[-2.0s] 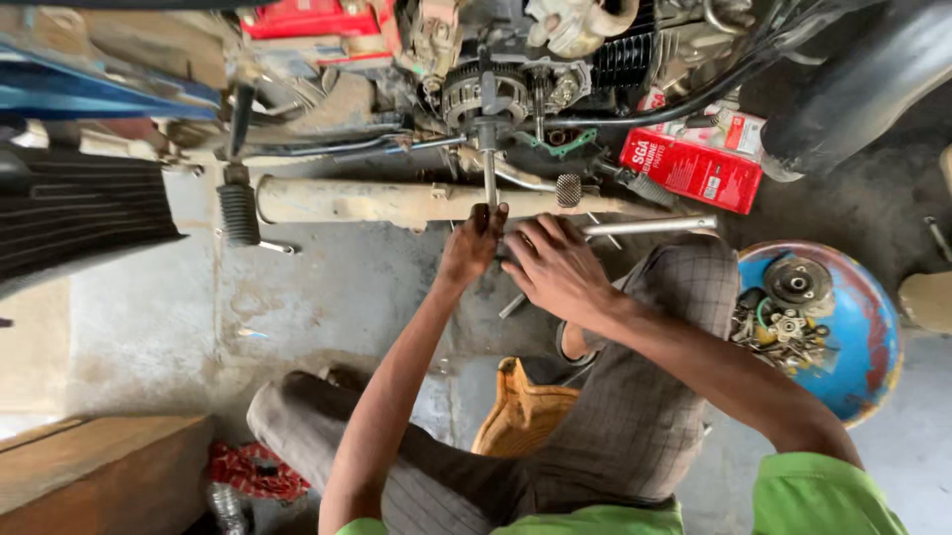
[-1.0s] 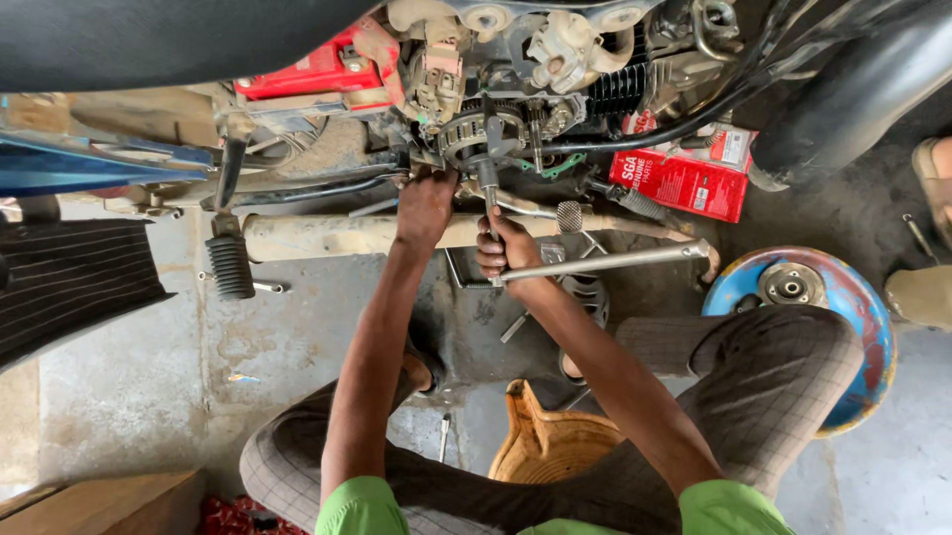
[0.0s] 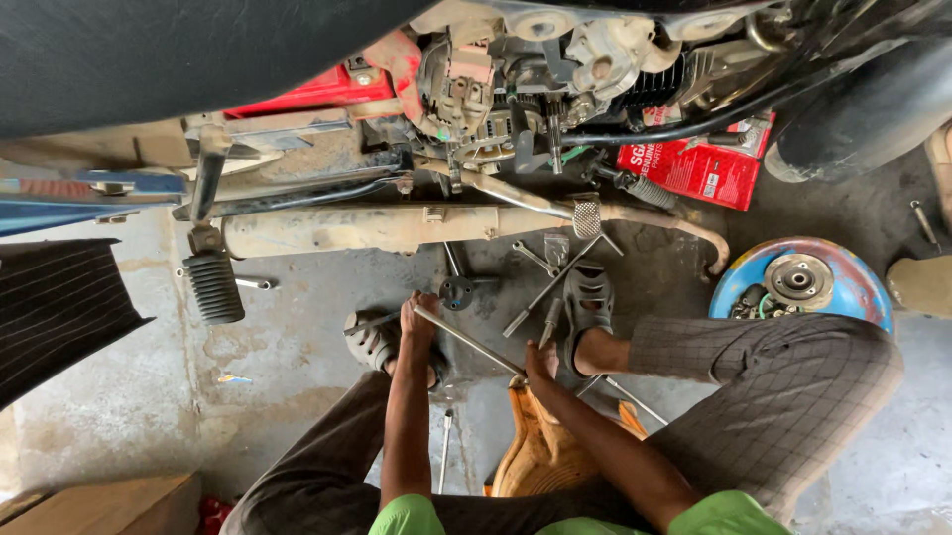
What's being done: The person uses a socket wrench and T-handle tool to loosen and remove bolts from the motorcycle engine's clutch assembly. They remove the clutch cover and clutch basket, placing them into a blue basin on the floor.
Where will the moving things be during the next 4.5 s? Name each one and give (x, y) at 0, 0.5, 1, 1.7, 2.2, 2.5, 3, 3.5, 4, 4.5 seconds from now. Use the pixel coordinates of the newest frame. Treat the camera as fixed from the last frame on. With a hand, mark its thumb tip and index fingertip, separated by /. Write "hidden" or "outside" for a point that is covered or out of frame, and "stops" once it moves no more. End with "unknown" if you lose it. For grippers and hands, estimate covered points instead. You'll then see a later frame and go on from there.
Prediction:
steel socket wrench with long handle and extension: (488, 352) (457, 333) stops
left hand: (444, 287)/(451, 281) (439, 273)/(435, 270) (458, 172)/(485, 130) (460, 161)/(488, 134) (457, 160)/(478, 145) (462, 244)/(489, 218) (423, 354)/(415, 340) (411, 353)/(405, 341) (410, 358)/(403, 345) (422, 349)/(415, 342)
right hand: (523, 315)/(539, 323) (491, 308)/(496, 307) (512, 166)/(508, 127) (499, 165)/(514, 169) (498, 155)/(514, 165) (538, 297)/(528, 283) (537, 246)/(546, 258) (538, 100)/(511, 117) (516, 107)/(487, 128) (511, 118)/(482, 136)

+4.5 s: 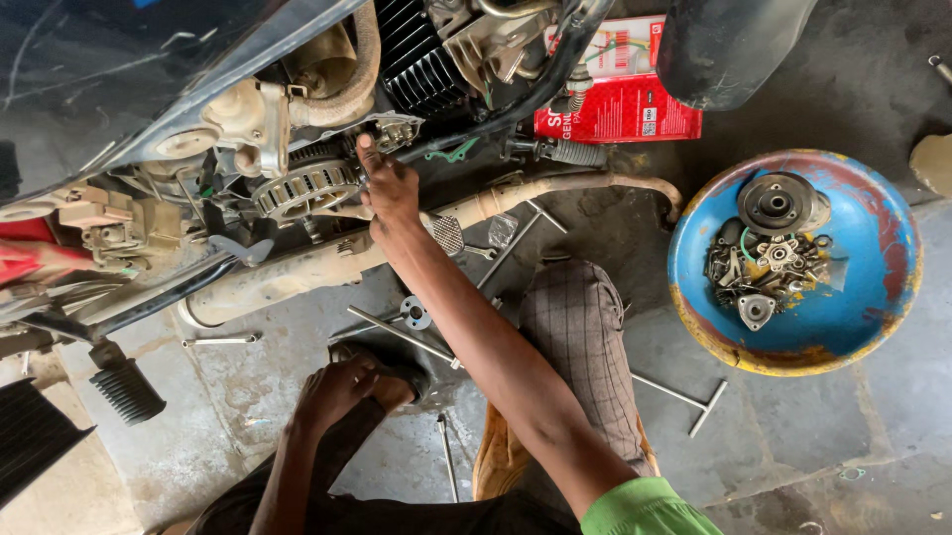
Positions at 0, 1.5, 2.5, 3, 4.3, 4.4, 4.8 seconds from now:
left hand: (374, 375)/(369, 368) (372, 345)/(362, 333) (378, 325)/(370, 319) (388, 328)/(381, 319) (382, 355)/(364, 335) (371, 362)/(351, 342) (367, 383)/(337, 354)
right hand: (362, 139)/(363, 157) (375, 123)/(375, 149) (387, 185)/(358, 176) (400, 184)/(359, 175) (414, 156)/(376, 153) (405, 159)/(374, 153) (404, 212)/(394, 219)

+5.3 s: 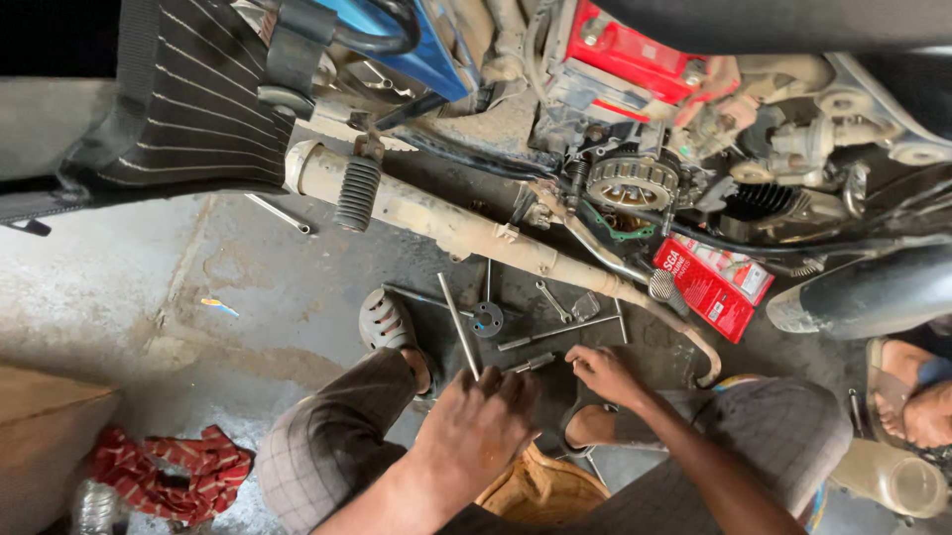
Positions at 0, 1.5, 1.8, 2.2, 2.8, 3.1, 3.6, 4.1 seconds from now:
left hand: (532, 428)/(530, 374) (494, 401)/(483, 350) (492, 364)/(479, 327) (506, 361)/(505, 329) (511, 358)/(502, 338) stops
right hand: (574, 362)/(569, 357) (564, 385)/(565, 380) (560, 385)/(561, 379) (554, 411)/(557, 398) (548, 413)/(552, 402) (547, 419)/(547, 401) (544, 421)/(546, 406) (545, 416)/(543, 412)

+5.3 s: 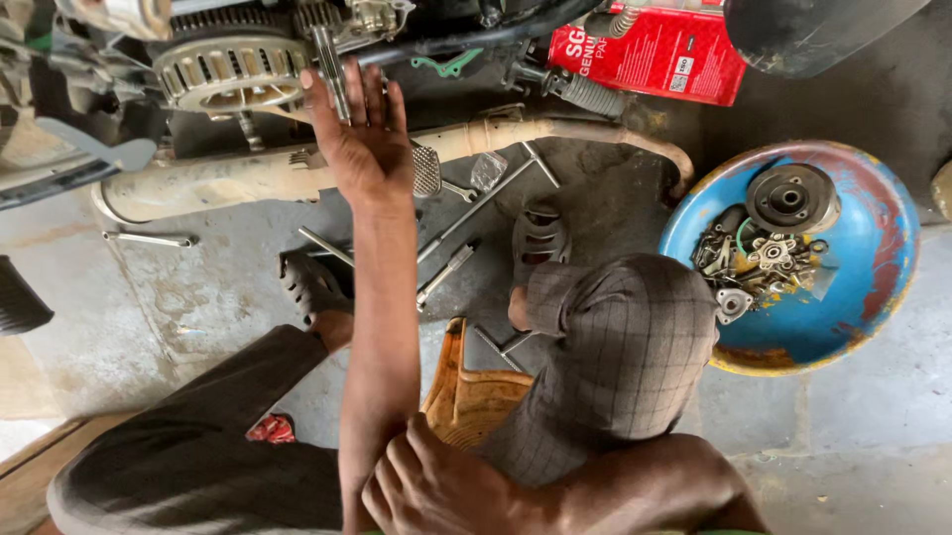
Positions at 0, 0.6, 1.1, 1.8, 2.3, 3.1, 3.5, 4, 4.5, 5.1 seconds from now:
blue clutch holder tool with round head and rod handle: (335, 247) (335, 247) (335, 247) (335, 247) (335, 247) (335, 247) (335, 247) (364, 225) (302, 239) (214, 121)
left hand: (311, 89)/(323, 71) (316, 29)/(340, 25) (326, 31)/(337, 18) (328, 24)/(340, 8) (353, 34)/(362, 27) (174, 329)/(150, 316) (104, 386)/(62, 370) (191, 331)/(159, 313) (313, 252)/(306, 229) (244, 127)/(245, 107)
right hand: (380, 510)/(385, 452) (441, 430)/(437, 393) (425, 434)/(423, 393) (429, 427)/(422, 391) (425, 432)/(413, 399) (434, 330)/(436, 312) (399, 260)/(365, 217) (433, 228)/(406, 202) (381, 221)/(363, 153) (292, 92)/(313, 68)

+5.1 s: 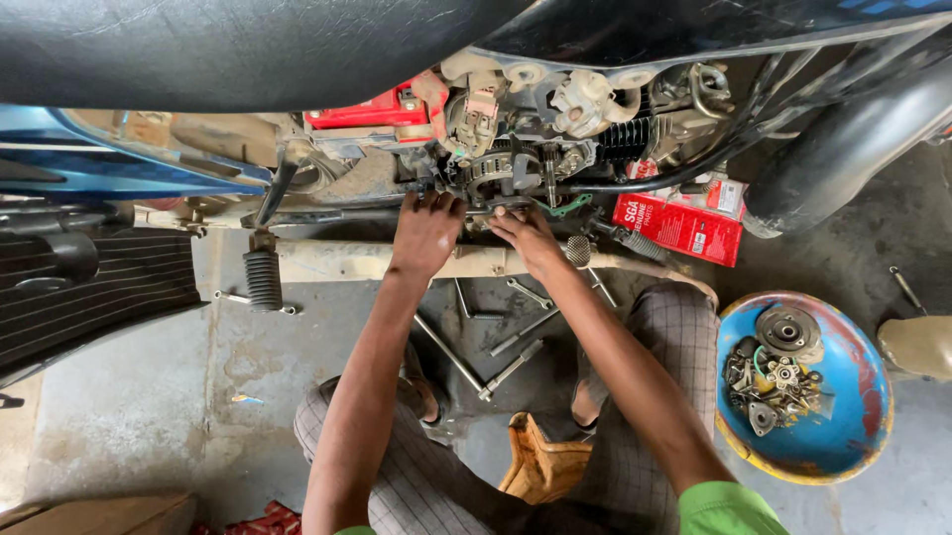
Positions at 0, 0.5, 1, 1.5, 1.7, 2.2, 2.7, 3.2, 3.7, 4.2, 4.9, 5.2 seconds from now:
left hand: (453, 220)/(456, 209) (447, 220)/(449, 210) (452, 210)/(452, 202) (458, 210)/(459, 199) (455, 211)/(455, 200) (457, 208)/(456, 199) (459, 211)/(458, 203) (444, 208)/(435, 195) (446, 225)/(435, 196) (418, 227)/(410, 197) (414, 212)/(403, 195) (417, 207)/(403, 194)
right hand: (492, 206)/(499, 197) (497, 200)/(499, 196) (506, 200)/(497, 200) (508, 200)/(489, 203) (507, 202)/(496, 201) (506, 199)/(495, 201) (512, 193)/(502, 193) (494, 190)/(496, 183) (510, 224)/(517, 213) (509, 212)/(504, 211) (516, 178)/(509, 188) (513, 182)/(506, 190)

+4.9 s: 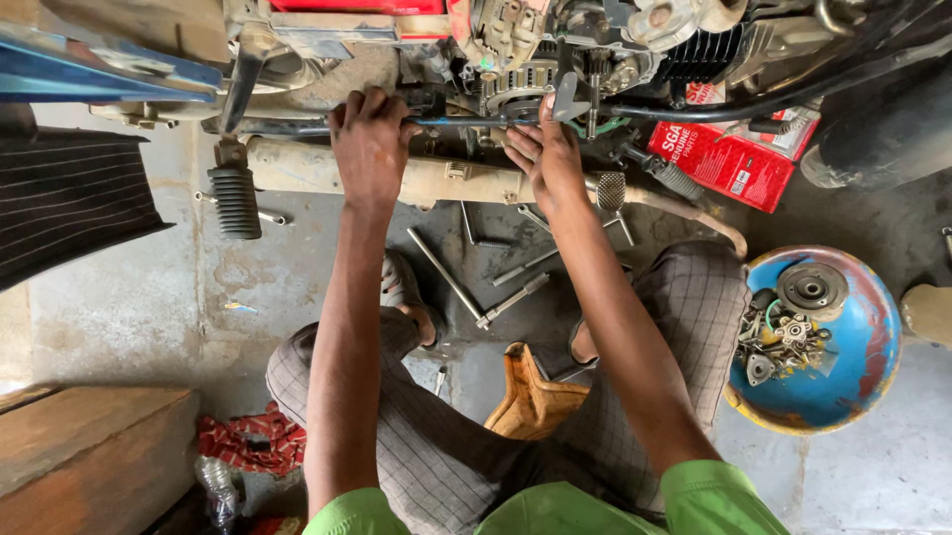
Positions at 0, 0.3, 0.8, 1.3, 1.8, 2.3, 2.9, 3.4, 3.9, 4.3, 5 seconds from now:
steel socket wrench with long handle and extension: (457, 290) (457, 290) (457, 290) (457, 290) (460, 290) (469, 298) (486, 280) (459, 263) (426, 254) (433, 250) (482, 245)
blue clutch holder tool with round head and rod handle: (446, 122) (446, 116) (448, 120) (449, 131) (449, 131) (449, 131) (449, 131) (449, 131) (449, 131) (449, 131) (426, 113)
left hand: (418, 121)/(405, 98) (421, 115)/(405, 97) (427, 127)/(409, 98) (437, 142)/(413, 88) (352, 215)/(312, 181) (443, 243)/(431, 226) (399, 297)/(386, 288) (374, 282)/(355, 274) (268, 263)/(274, 243) (439, 159)/(410, 124) (365, 115)/(357, 90)
right hand: (549, 88)/(536, 97) (544, 94)/(531, 100) (541, 91)/(535, 99) (538, 150)/(526, 149) (491, 287)/(496, 306) (504, 284)/(506, 297) (521, 210)/(518, 222) (505, 194)/(496, 208) (508, 180)/(490, 199) (509, 178)/(488, 192) (519, 169)/(485, 186)

